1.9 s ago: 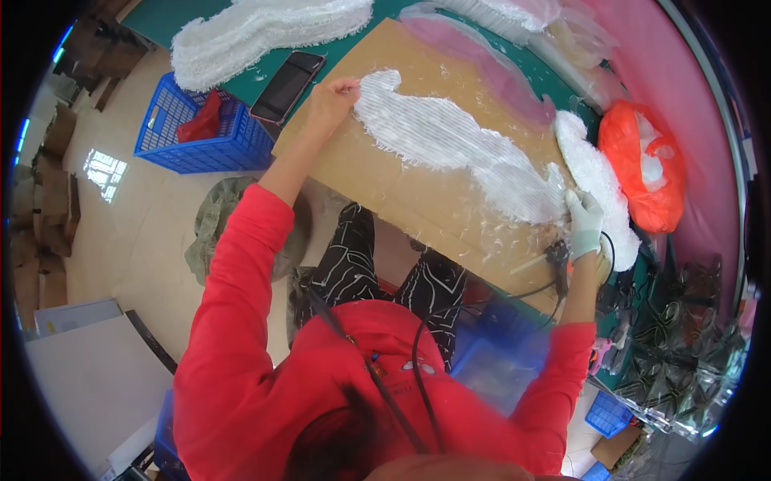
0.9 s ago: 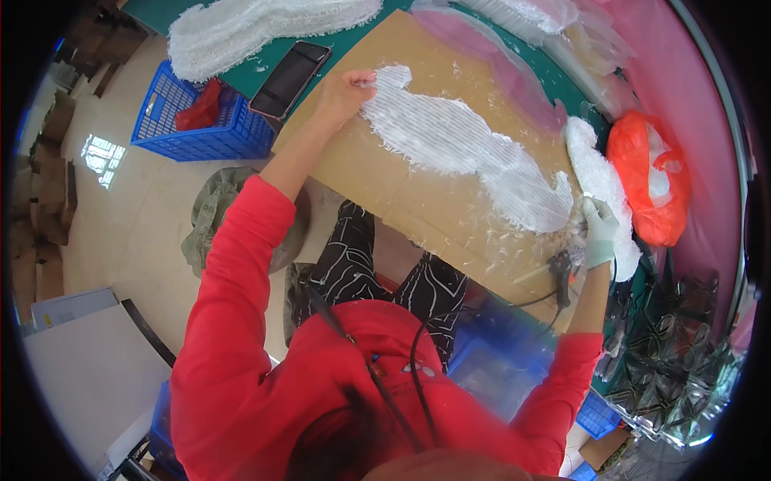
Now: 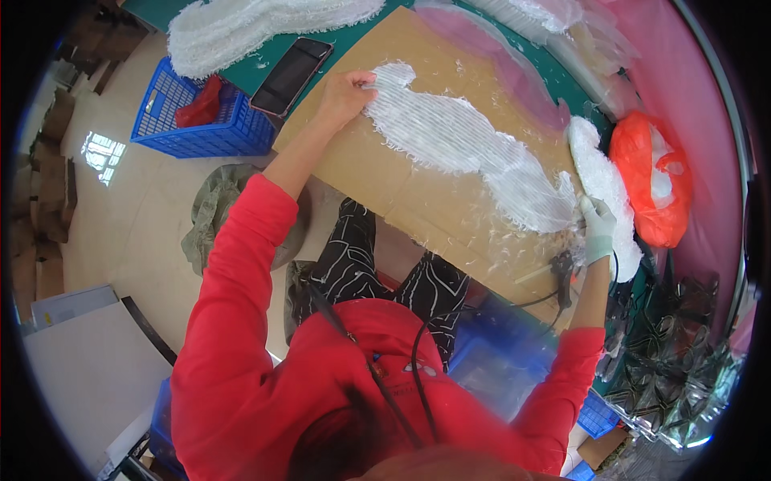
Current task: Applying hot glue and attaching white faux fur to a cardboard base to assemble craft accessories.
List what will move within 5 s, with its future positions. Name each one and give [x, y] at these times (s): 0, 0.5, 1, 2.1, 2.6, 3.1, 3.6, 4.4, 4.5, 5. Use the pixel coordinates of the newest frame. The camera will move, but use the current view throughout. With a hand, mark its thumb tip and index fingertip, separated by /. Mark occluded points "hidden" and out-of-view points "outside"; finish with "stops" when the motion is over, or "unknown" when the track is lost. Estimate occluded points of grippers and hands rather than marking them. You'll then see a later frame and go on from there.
right hand: [583, 197]/[580, 199] [583, 195]/[581, 197] [581, 196]/[579, 198] [575, 200]/[572, 198] [573, 200]/[571, 200] [575, 201]/[574, 199] [573, 205]/[571, 203] [568, 205]/[567, 205] stops

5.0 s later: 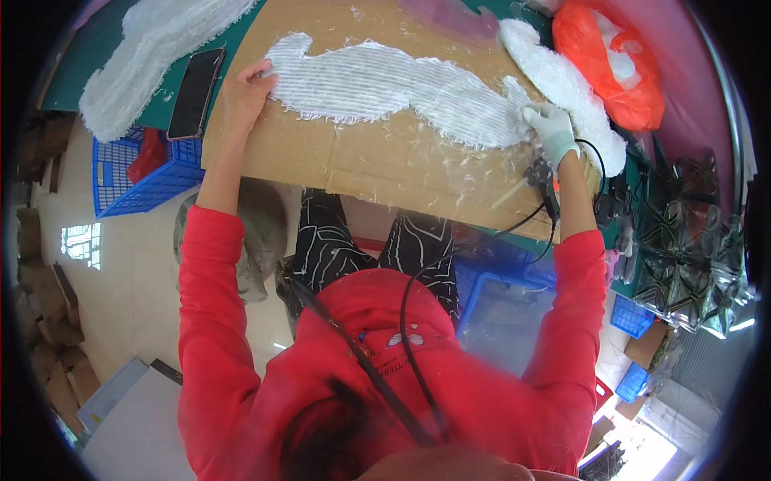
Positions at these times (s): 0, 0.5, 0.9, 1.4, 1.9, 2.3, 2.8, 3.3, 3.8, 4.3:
right hand: [522, 111]/[522, 114] [520, 111]/[521, 113] [523, 106]/[525, 107] [523, 104]/[525, 103] [522, 101]/[526, 99] [519, 104]/[522, 104] [517, 107]/[520, 107] [515, 107]/[526, 106] [510, 106]/[523, 100] [524, 109]/[532, 101]

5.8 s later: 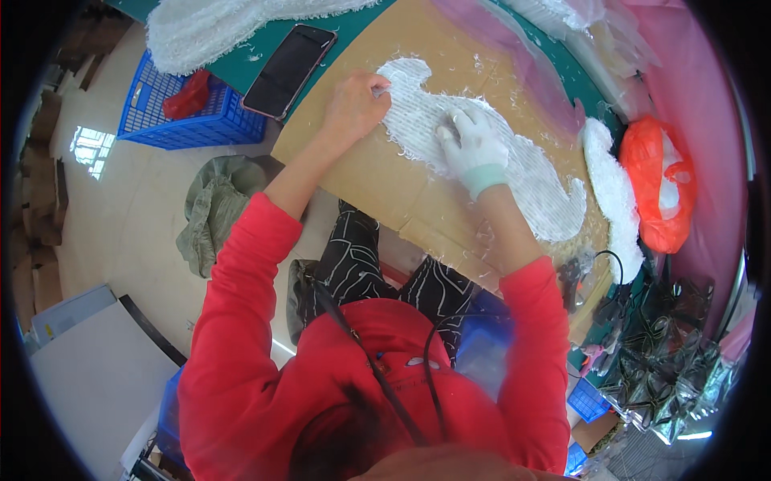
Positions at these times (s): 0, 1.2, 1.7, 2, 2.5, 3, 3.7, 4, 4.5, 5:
left hand: [384, 94]/[384, 87] [384, 98]/[382, 90] [385, 98]/[378, 65] [381, 87]/[380, 64] [375, 79]/[381, 63] [381, 83]/[382, 62] [377, 94]/[379, 62] [380, 96]/[380, 62] [378, 98]/[373, 61] [369, 101]/[366, 69]
right hand: [442, 130]/[451, 117] [433, 131]/[443, 112] [387, 136]/[400, 102] [389, 126]/[401, 104] [380, 106]/[399, 100] [386, 106]/[396, 104] [386, 111]/[395, 104] [385, 113]/[396, 103] [384, 114]/[398, 106] [388, 118]/[401, 112]

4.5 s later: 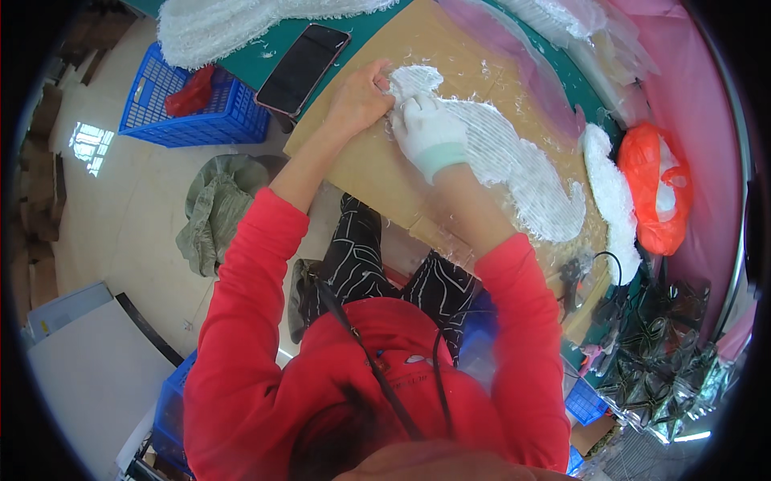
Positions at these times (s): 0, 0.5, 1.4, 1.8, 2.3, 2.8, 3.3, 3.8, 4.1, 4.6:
left hand: [389, 99]/[385, 63] [381, 102]/[378, 70] [373, 102]/[376, 82] [410, 109]/[412, 102] [407, 110]/[410, 101] [405, 106]/[404, 97] [408, 112]/[404, 101] stops
right hand: [395, 115]/[408, 108] [399, 119]/[411, 113] [417, 135]/[418, 116] [427, 143]/[426, 127] [483, 182]/[487, 164] [445, 172]/[460, 147] [447, 170]/[462, 146] [447, 169]/[462, 147] [448, 169]/[462, 147] [418, 142]/[424, 120]

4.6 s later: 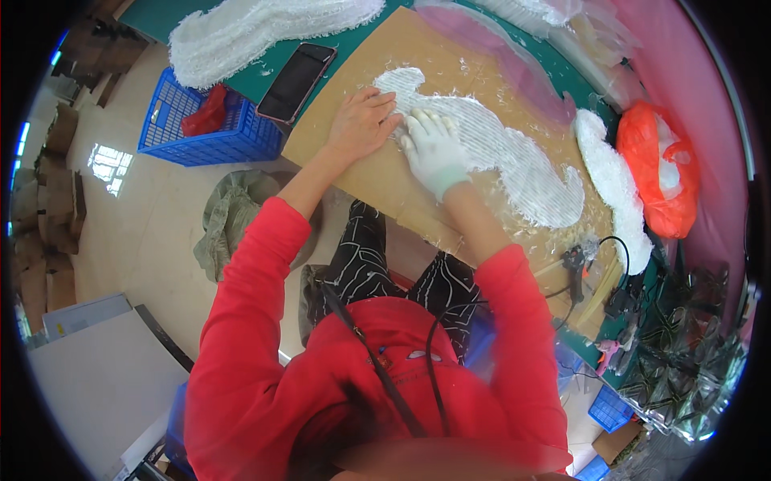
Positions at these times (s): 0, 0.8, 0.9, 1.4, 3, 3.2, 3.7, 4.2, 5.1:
white furry mustache-shaped piece: [499, 144] [499, 144] [499, 144] [499, 144] [503, 148] [496, 143] [487, 137] stops
black hot glue gun: [575, 261] [575, 261] [575, 261] [575, 261] [620, 259] [574, 181] [466, 100] [453, 94] [448, 96]
left hand: [394, 118]/[391, 104] [372, 87]/[368, 83] [371, 86]/[368, 82] [366, 86]/[365, 81] [387, 96]/[388, 91] [394, 99]/[395, 93] [398, 101]/[400, 95] stops
right hand: [402, 139]/[407, 119] [404, 140]/[410, 121] [404, 139]/[409, 121] [402, 141]/[408, 120] [603, 263]/[600, 250] [580, 194]/[566, 176] [451, 110]/[451, 115] [437, 106]/[438, 107] [430, 108]/[435, 110]

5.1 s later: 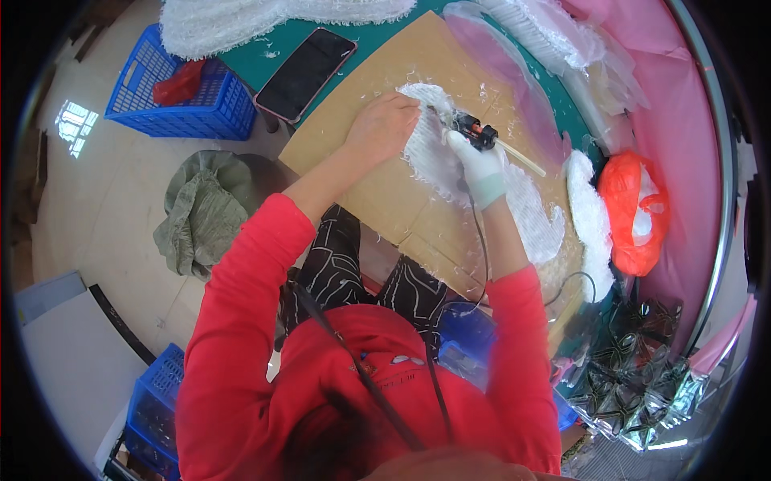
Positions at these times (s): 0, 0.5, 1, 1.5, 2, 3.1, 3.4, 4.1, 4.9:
black hot glue gun: [469, 126] [469, 128] [471, 121] [478, 118] [483, 119] [468, 127] [467, 128] [466, 131] [469, 138]
right hand: [449, 134]/[450, 135] [453, 133]/[453, 132] [452, 129]/[452, 130] [460, 126]/[461, 126] [465, 126]/[466, 126] [451, 137]/[452, 134] [449, 139]/[450, 135] [446, 141]/[448, 136] [450, 149]/[453, 142]

